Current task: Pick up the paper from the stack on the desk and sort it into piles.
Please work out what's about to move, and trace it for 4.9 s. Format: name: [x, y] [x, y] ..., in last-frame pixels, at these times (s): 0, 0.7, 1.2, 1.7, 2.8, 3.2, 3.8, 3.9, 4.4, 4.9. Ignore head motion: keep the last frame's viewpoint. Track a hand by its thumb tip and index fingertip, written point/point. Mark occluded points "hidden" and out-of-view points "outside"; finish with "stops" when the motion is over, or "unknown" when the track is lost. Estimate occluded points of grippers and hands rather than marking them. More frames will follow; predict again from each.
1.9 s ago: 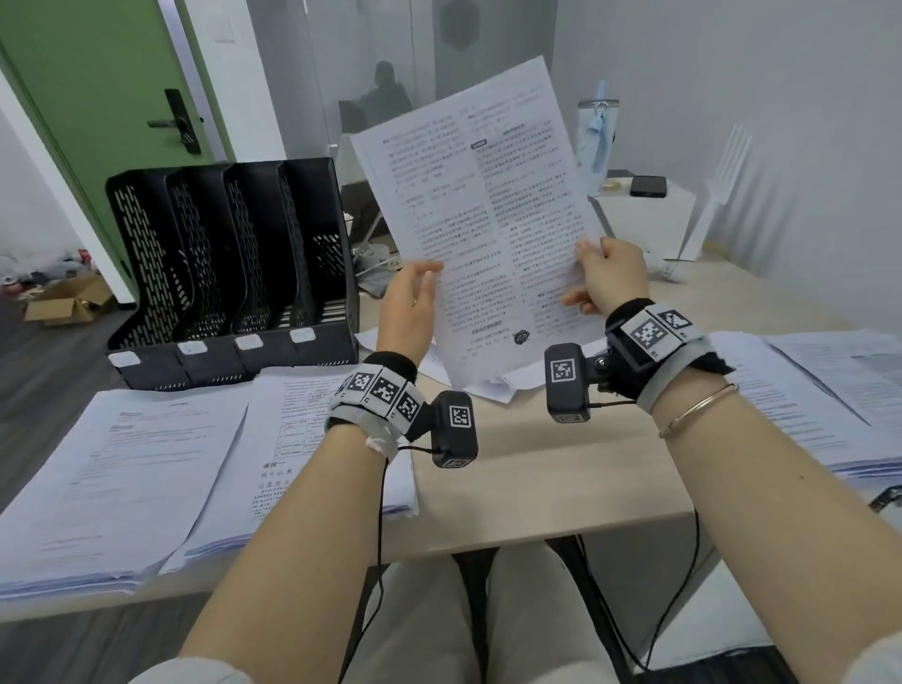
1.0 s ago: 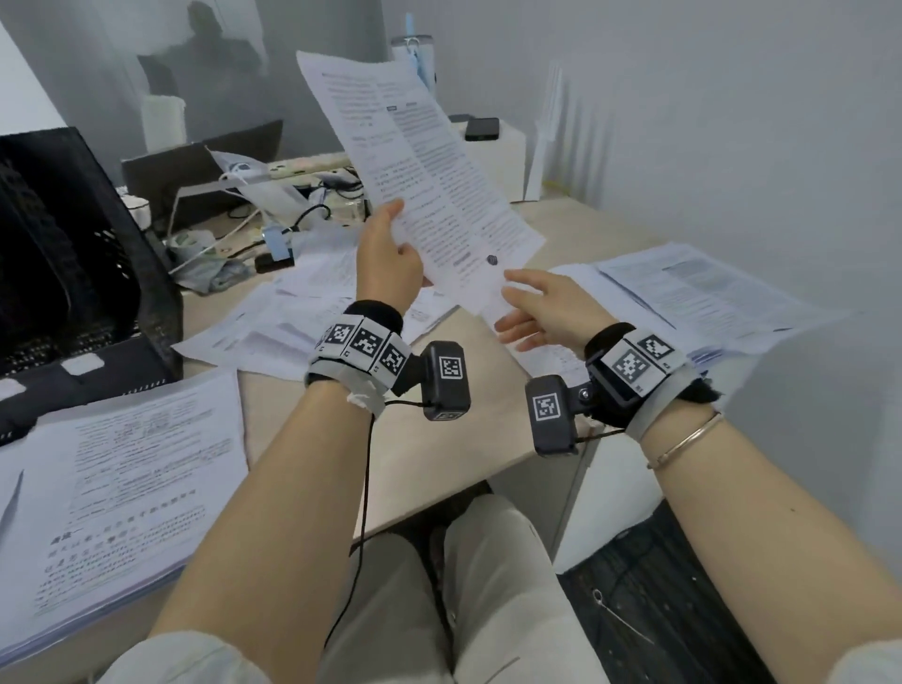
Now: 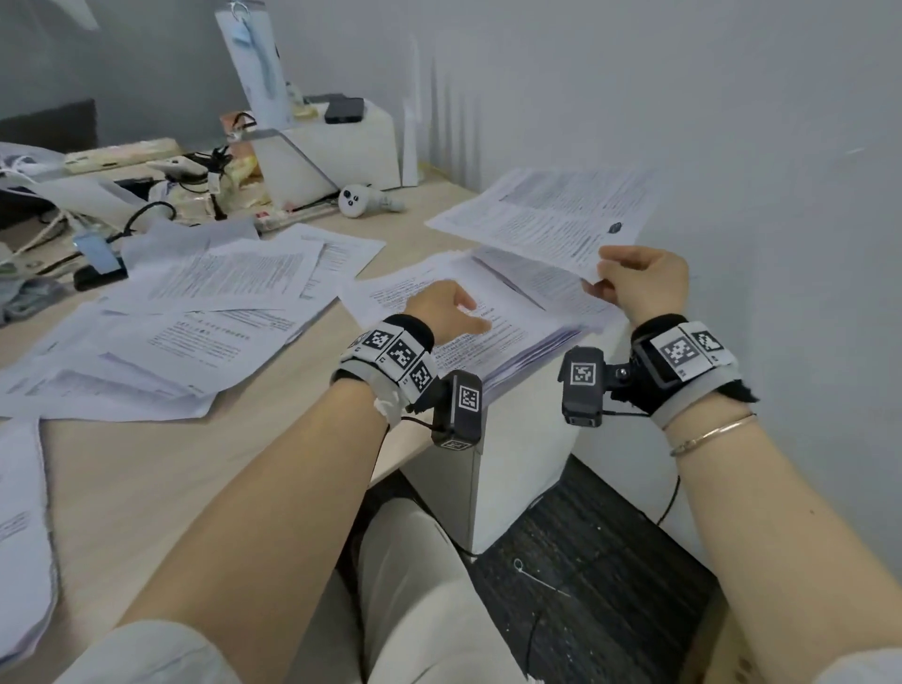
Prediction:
two-column printed sheet: [552, 216] [564, 266] stops
printed sheet with table and bold headings: [197, 338] [197, 338] [197, 338] [197, 338] [139, 365] [92, 304] [179, 210] [224, 213] [303, 226] [228, 226]
left hand: [488, 323]/[471, 309] [503, 380]/[472, 337] [379, 338]/[375, 319] [156, 345]/[147, 327] [77, 385]/[90, 360] outside [83, 291]/[49, 233] [128, 296]/[98, 238] [223, 308]/[201, 262] [117, 339]/[102, 308]
right hand: [603, 270]/[597, 256] [609, 306]/[611, 289] [474, 269]/[472, 252] [233, 351]/[238, 331] [201, 363]/[162, 352] [224, 338]/[218, 344] [252, 302]/[251, 275] [265, 302]/[264, 281] [361, 314]/[331, 284] [342, 325]/[291, 304]

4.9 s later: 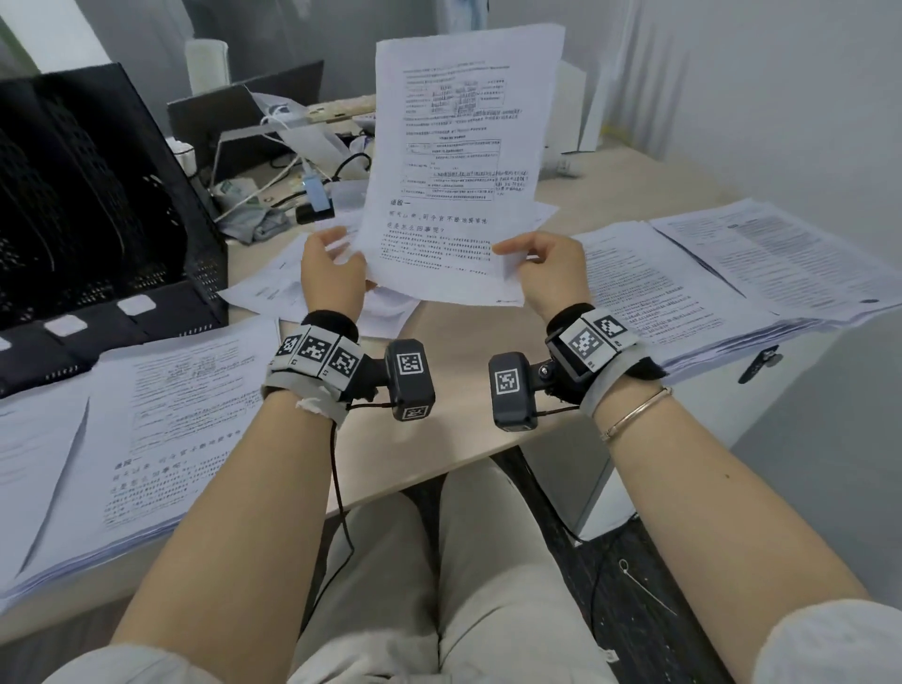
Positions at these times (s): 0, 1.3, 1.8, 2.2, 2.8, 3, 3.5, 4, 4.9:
printed sheet with table and bold headings: [458, 166] [65, 238] [88, 345] [163, 423] [158, 429] stops
sheet with dense printed text: [411, 222] [411, 222] [411, 222] [411, 222] [411, 222] [411, 222] [411, 222] [421, 204] [314, 270]
left hand: [351, 260]/[342, 232] outside outside [1, 452]/[22, 414] [219, 301]/[219, 276] [289, 273]/[278, 250] [386, 323]/[354, 279] [390, 344]/[355, 295] [306, 294]/[320, 266]
right hand: [534, 276]/[494, 248] [241, 300]/[189, 282] [213, 345]/[205, 305] [252, 397]/[248, 367] [355, 292]/[349, 285] [394, 279]/[388, 271] [401, 287]/[411, 266] [395, 275]/[415, 250] [386, 274]/[374, 272]

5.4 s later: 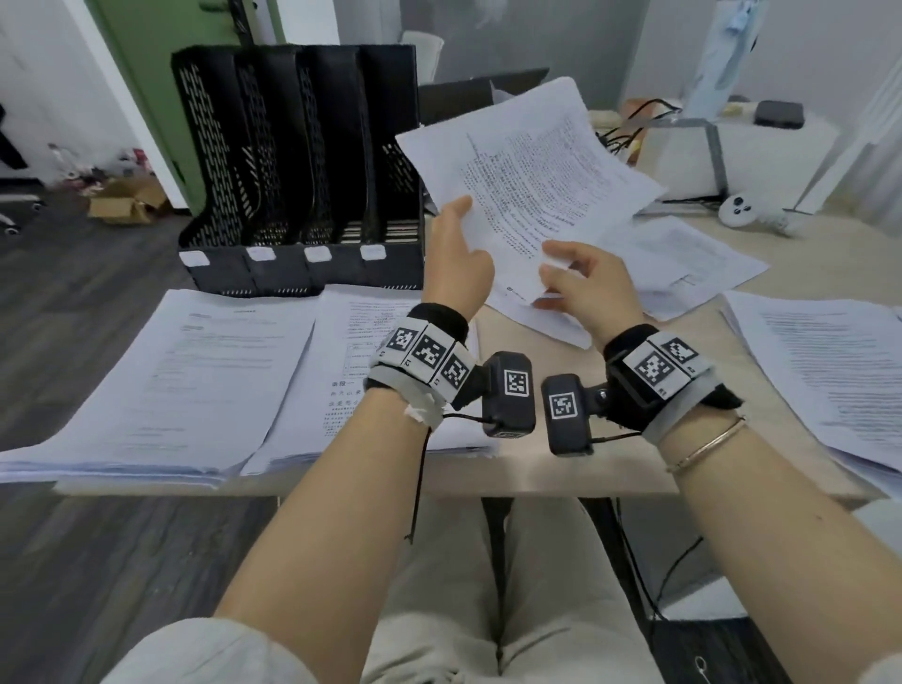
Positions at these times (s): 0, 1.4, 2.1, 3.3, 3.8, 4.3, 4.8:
sheet with dense printed text: [524, 190] [226, 215] [410, 179] [853, 213] outside [862, 379] [862, 379]
left hand: [472, 259]/[466, 203] [210, 321]/[202, 274] [398, 287]/[390, 233] [765, 311]/[749, 262] [885, 369]/[858, 309] [868, 440]/[835, 399] [703, 335]/[691, 312]
right hand: [544, 269]/[542, 245] [443, 257]/[418, 244] [539, 270]/[538, 224] outside outside outside [795, 325]/[789, 296]

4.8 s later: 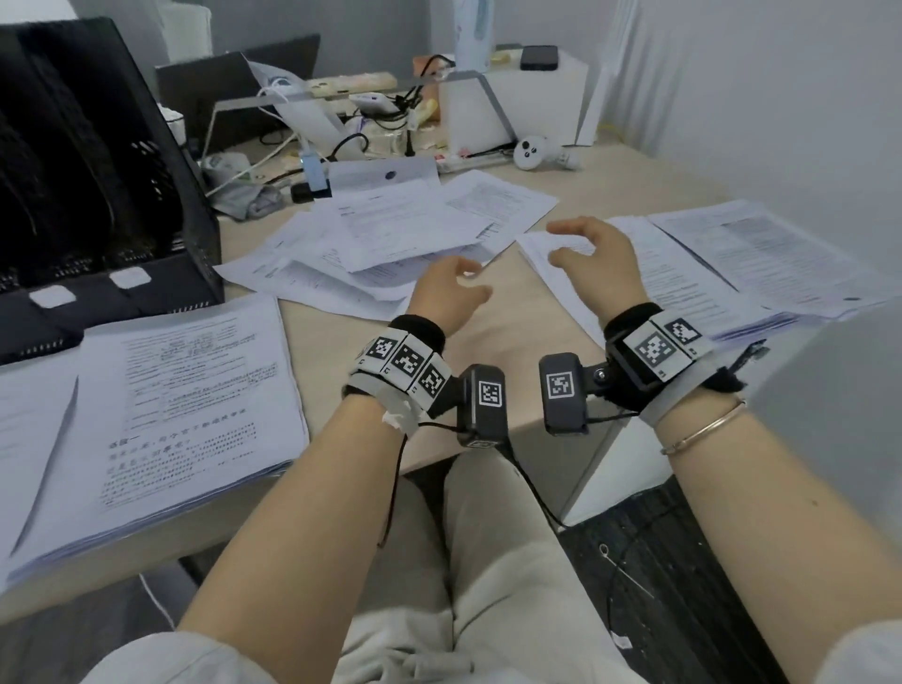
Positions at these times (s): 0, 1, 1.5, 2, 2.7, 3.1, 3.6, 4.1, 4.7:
lightly printed worksheet: [402, 223] [406, 231] [464, 258] [428, 203] [396, 168] [340, 185] [167, 181] [23, 271] outside
left hand: [486, 281]/[475, 262] [337, 228]/[342, 233] [396, 292]/[399, 293] [356, 268]/[384, 241] [327, 285]/[347, 232] [271, 332]/[293, 283] [98, 362]/[82, 299] outside outside
right hand: [549, 254]/[541, 228] [383, 271]/[408, 291] [444, 267]/[447, 327] [474, 264]/[465, 277] [489, 277]/[467, 251] [453, 270]/[422, 243] [326, 277]/[275, 242] [145, 327]/[108, 295] outside

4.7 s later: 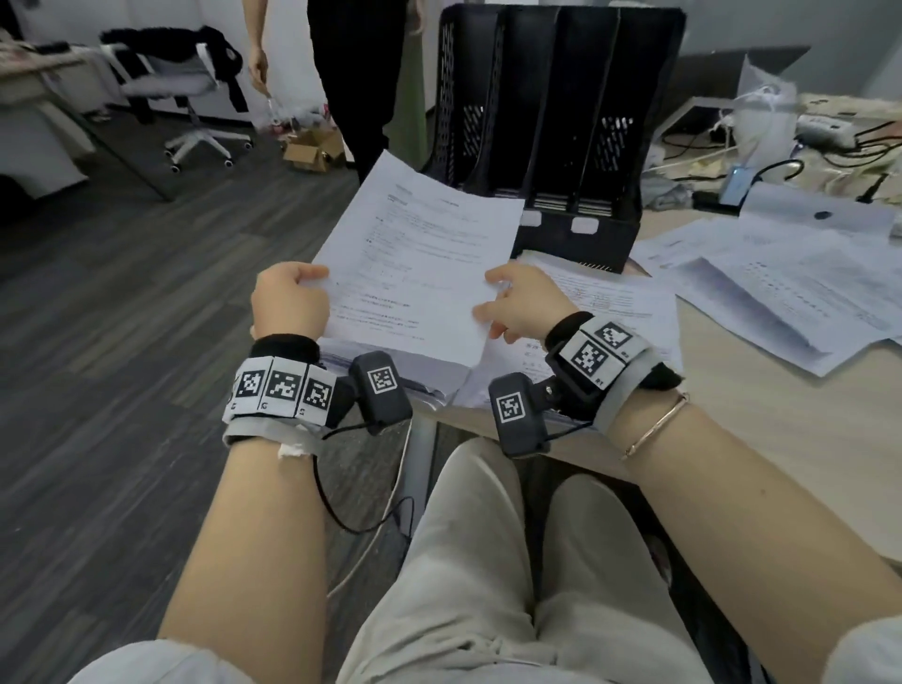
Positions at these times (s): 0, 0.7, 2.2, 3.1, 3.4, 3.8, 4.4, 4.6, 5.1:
lightly printed worksheet: [416, 261] [361, 304] stops
printed sheet with table and bold headings: [817, 286] [817, 286] [880, 301] outside outside outside outside outside [733, 193]
left hand: [299, 304]/[330, 269] [382, 272]/[393, 252] [763, 284]/[708, 267] [836, 316]/[870, 299] [840, 309]/[866, 273] [880, 330]/outside [807, 356]/[869, 331] [751, 341]/[789, 314] [566, 280]/[594, 250]
right hand: [475, 309]/[487, 277] [495, 309]/[499, 301] outside/[899, 337] outside outside outside outside outside [782, 302]/[746, 252]

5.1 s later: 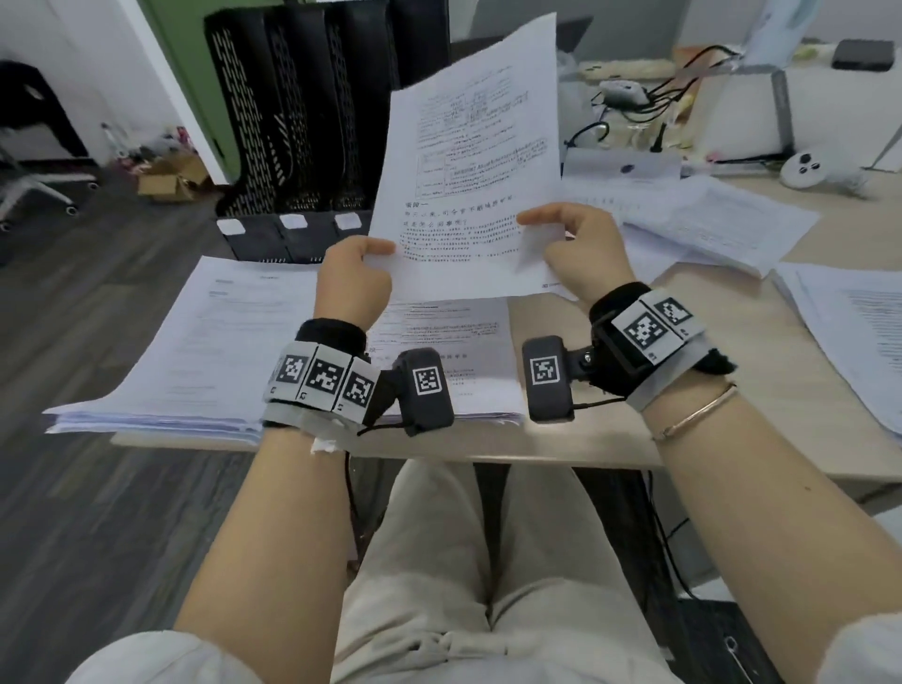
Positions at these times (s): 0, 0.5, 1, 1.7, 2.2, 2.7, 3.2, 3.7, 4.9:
printed sheet with table and bold headings: [472, 172] [396, 183] [412, 279] [429, 333] stops
lightly printed worksheet: [515, 231] [515, 231] [515, 231] [515, 231] [515, 231] [587, 272] [607, 275] [609, 171] [698, 176]
left hand: [366, 281]/[392, 245] [324, 283]/[343, 236] [314, 319]/[342, 287] [464, 253]/[461, 235] [547, 264]/[535, 240] [584, 256]/[582, 290] [585, 310]/[588, 271] [608, 270]/[603, 215] [607, 279]/[627, 211]
right hand: [560, 261]/[515, 222] [512, 273]/[476, 222] [498, 306]/[502, 267] [583, 296]/[580, 287] [616, 326]/[621, 293] [612, 318]/[610, 328] [749, 325]/[760, 298] [789, 375]/[845, 345] [790, 311]/[762, 276]

